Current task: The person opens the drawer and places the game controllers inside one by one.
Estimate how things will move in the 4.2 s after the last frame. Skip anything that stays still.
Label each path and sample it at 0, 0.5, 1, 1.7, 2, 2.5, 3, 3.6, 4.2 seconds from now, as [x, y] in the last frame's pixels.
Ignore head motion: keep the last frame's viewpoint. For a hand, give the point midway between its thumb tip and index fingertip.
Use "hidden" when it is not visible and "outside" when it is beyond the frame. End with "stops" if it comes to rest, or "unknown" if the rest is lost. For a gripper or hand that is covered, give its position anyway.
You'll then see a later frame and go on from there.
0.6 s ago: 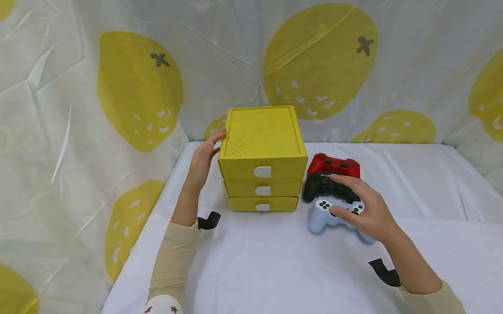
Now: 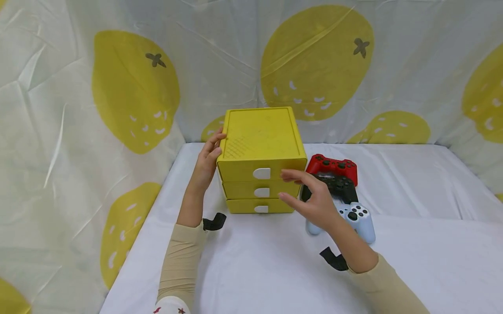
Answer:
yellow drawer with white tab: [262, 171] [262, 171] [262, 171] [262, 185] [263, 192] [263, 203] stops
right hand: [288, 185] [275, 178] [273, 176] [273, 188] [274, 196] [275, 211] [275, 215] [293, 211] [344, 182]

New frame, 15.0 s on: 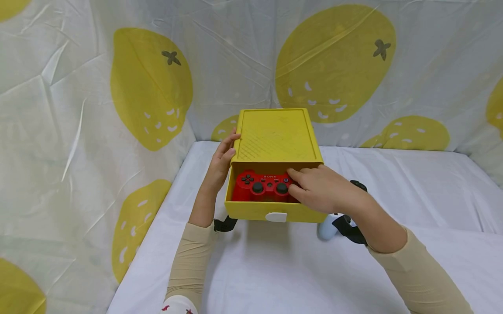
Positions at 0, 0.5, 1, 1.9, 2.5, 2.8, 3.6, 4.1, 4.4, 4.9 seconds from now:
yellow drawer with white tab: [277, 211] [277, 211] [277, 211] [277, 212] [277, 211] [277, 210] [277, 197] [277, 191] [277, 186] [276, 180]
right hand: [295, 179] [297, 177] [299, 207] [291, 223] [286, 221] [286, 220] [286, 204] [287, 198] [286, 192] [286, 186]

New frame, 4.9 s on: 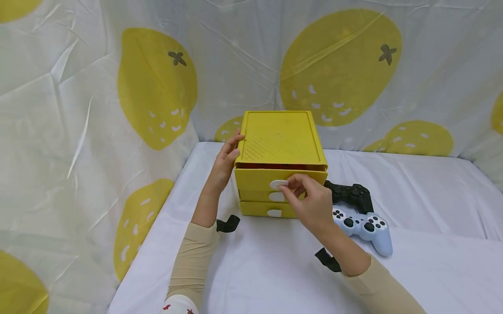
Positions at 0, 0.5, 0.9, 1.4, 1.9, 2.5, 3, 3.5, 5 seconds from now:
yellow drawer with white tab: [277, 196] [277, 196] [277, 196] [277, 196] [277, 196] [277, 195] [277, 195] [277, 201] [278, 221]
right hand: [290, 187] [290, 182] [290, 181] [291, 183] [290, 196] [287, 198] [286, 200] [287, 207] [289, 230]

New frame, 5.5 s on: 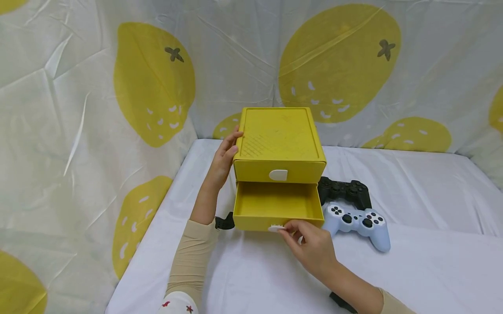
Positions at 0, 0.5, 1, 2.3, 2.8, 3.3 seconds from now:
yellow drawer with white tab: [277, 224] [278, 230] [278, 235] [278, 239] stops
right hand: [288, 233] [289, 241] [290, 246] [331, 221] [367, 196] unknown

